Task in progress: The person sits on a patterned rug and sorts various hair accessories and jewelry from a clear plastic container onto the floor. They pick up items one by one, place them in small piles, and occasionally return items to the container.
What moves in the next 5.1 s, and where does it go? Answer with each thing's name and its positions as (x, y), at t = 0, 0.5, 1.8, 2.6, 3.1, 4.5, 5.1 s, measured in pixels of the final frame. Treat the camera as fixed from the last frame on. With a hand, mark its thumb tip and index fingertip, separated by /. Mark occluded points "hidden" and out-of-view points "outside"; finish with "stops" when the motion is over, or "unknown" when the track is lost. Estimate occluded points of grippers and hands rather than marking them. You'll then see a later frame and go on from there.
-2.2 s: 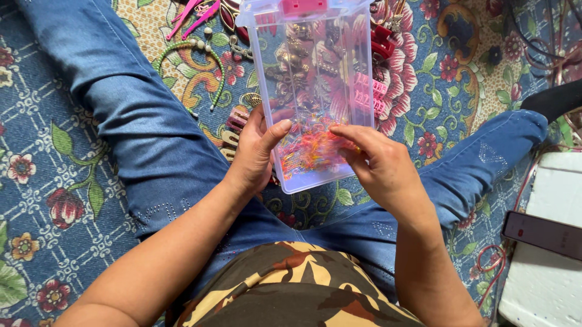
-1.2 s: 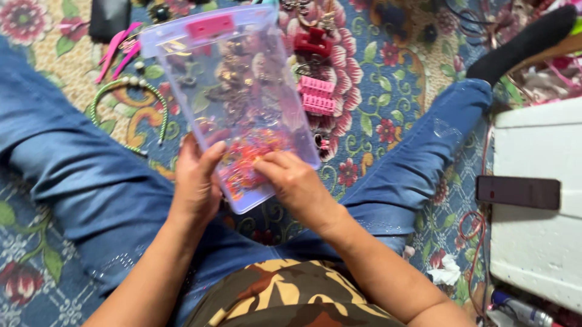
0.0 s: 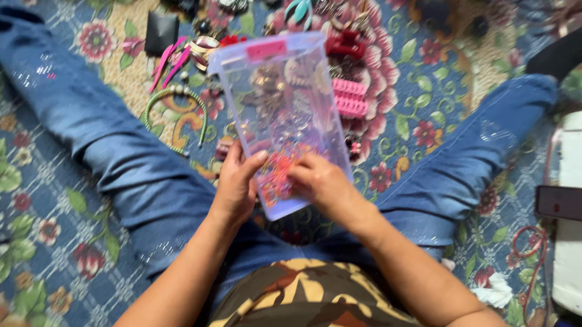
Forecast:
clear plastic container with pink latch: (284, 123) (307, 122) (288, 117) (291, 114) (288, 113) (293, 119) (292, 117)
bunch of colorful elastic bands: hidden (345, 154) (389, 112) hidden hidden hidden hidden
bunch of colorful elastic bands: hidden hidden hidden hidden (313, 154) (393, 120) (390, 119)
left hand: (261, 156)/(256, 133) (285, 151)/(282, 130) (267, 144)/(260, 128) (272, 146)/(267, 125) stops
right hand: (293, 187)/(288, 171) (351, 151)/(344, 143) (398, 115)/(398, 109) (299, 166)/(298, 136) (321, 154)/(315, 144) (404, 118)/(398, 113) (403, 112)/(400, 104)

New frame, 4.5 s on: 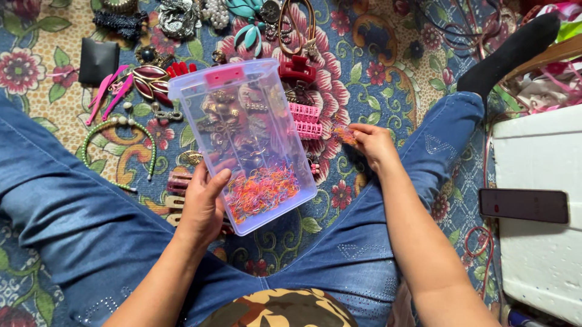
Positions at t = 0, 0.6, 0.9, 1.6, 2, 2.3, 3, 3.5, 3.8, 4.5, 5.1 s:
bunch of colorful elastic bands: (345, 134) (342, 134) (337, 134) (342, 129) (329, 135) (329, 135) hidden hidden hidden hidden hidden
bunch of colorful elastic bands: hidden hidden hidden hidden hidden hidden (302, 171) (348, 138) (344, 141) (343, 139) hidden
right hand: (354, 131)/(349, 125) (353, 125)/(349, 117) (338, 137)/(342, 126) (354, 128)/(349, 117) (272, 185)/(270, 164) (251, 206)/(243, 183) (314, 162)/(309, 156) (363, 133)/(360, 129) (357, 135)/(352, 130) (356, 130)/(353, 124) (269, 192)/(273, 167)

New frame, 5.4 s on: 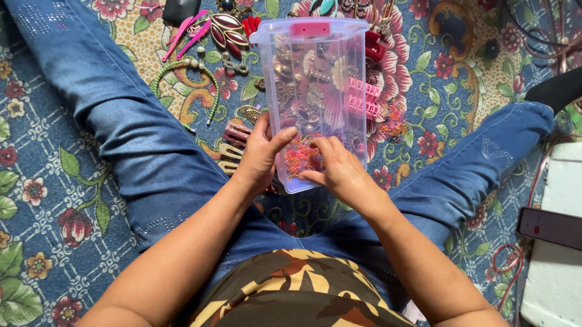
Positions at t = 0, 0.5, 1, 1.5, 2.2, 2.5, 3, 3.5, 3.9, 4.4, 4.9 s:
bunch of colorful elastic bands: hidden (321, 153) (346, 151) (402, 133) (399, 136) (400, 136) (395, 135) hidden hidden hidden hidden
bunch of colorful elastic bands: hidden hidden hidden hidden hidden hidden hidden hidden hidden (299, 157) (335, 153)
right hand: (304, 176)/(313, 144) (327, 155)/(326, 145) (357, 149)/(352, 141) (421, 133)/(417, 127) (412, 133)/(409, 129) (413, 138)/(411, 131) (417, 143)/(419, 135) (412, 156)/(414, 155) (395, 130)/(393, 124) (296, 169)/(298, 148) (344, 151)/(340, 143)

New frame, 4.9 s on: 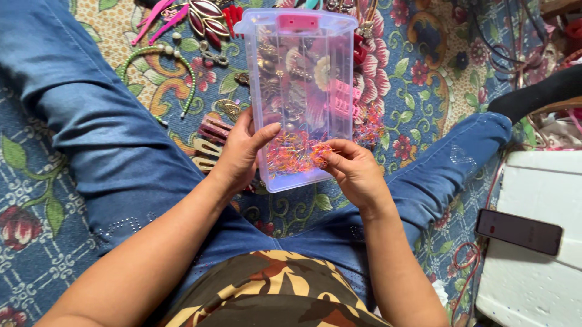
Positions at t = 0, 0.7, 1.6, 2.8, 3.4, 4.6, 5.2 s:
clear plastic container with pink latch: (298, 98) (296, 101) (294, 95) (301, 99) (310, 97) (300, 88) (299, 87)
bunch of colorful elastic bands: (319, 155) (376, 145) (372, 148) hidden hidden hidden hidden
bunch of colorful elastic bands: hidden hidden hidden hidden hidden (297, 153) (305, 145)
right hand: (328, 154)/(323, 145) (387, 146)/(386, 140) (379, 151)/(378, 144) (309, 147)/(305, 128) (280, 159)/(269, 153) (290, 161)/(305, 139) (315, 146)/(313, 135)

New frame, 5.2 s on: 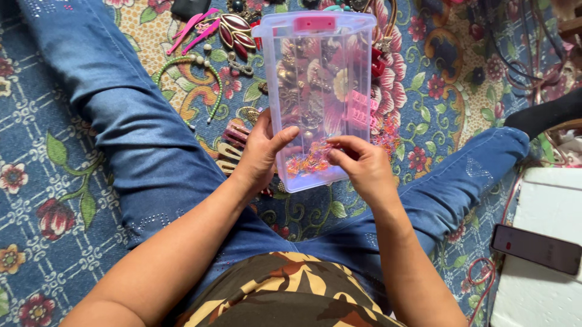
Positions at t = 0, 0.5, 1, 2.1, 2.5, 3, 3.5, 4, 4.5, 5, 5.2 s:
clear plastic container with pink latch: (318, 98) (312, 107) (311, 105) (317, 99) (306, 89) (307, 87) (283, 81) (287, 76) (304, 81) (317, 106) (319, 120)
bunch of colorful elastic bands: (321, 153) (394, 154) (385, 161) hidden hidden hidden hidden hidden hidden hidden hidden
bunch of colorful elastic bands: hidden hidden hidden hidden hidden hidden hidden hidden hidden (320, 170) (346, 171)
left hand: (294, 131)/(288, 106) (290, 135)/(283, 111) (291, 135)/(285, 111) (289, 137)/(289, 107) (243, 112)/(275, 104) (282, 132)/(287, 114) (283, 135)/(283, 113) (284, 135)/(272, 108) (293, 139)/(280, 118) (301, 149)/(292, 131) (306, 156)/(298, 136)
right hand: (331, 154)/(329, 144) (404, 157)/(401, 149) (401, 161)/(397, 156) (380, 154)/(380, 138) (360, 156)/(376, 122) (436, 145)/(414, 109) (371, 150)/(382, 108) (370, 146)/(379, 135) (317, 165)/(309, 148) (328, 175)/(327, 164) (350, 177)/(347, 167)

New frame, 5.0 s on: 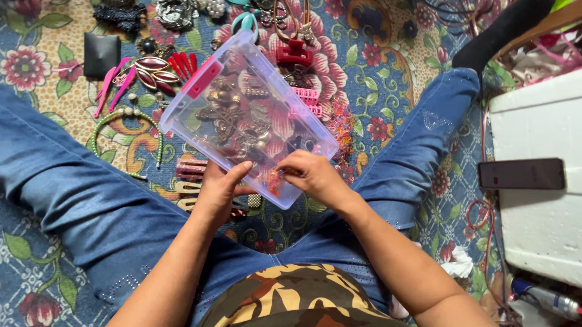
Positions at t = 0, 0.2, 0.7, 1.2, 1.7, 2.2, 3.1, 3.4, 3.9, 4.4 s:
clear plastic container with pink latch: (249, 120) (256, 131) (250, 133) (236, 140) (279, 146) (328, 119) (272, 123) (269, 128) (257, 125) (247, 124)
bunch of colorful elastic bands: (276, 176) (301, 168) (338, 150) (344, 157) hidden hidden hidden hidden hidden hidden
left hand: (248, 165)/(239, 150) (254, 170)/(246, 152) (244, 168)/(239, 156) (224, 168)/(225, 166) (246, 168)/(247, 163) (280, 166)/(260, 130) (244, 149)/(231, 126) (233, 142)/(234, 139) (225, 144)/(223, 136) (209, 150)/(211, 139)
right hand: (284, 177)/(280, 168) (306, 172)/(301, 163) (346, 153)/(344, 144) (349, 151)/(346, 145) (334, 171)/(325, 139) (346, 152)/(342, 139) (326, 155)/(338, 120) (303, 174)/(300, 157) (306, 181)/(297, 176) (274, 194)/(267, 174)

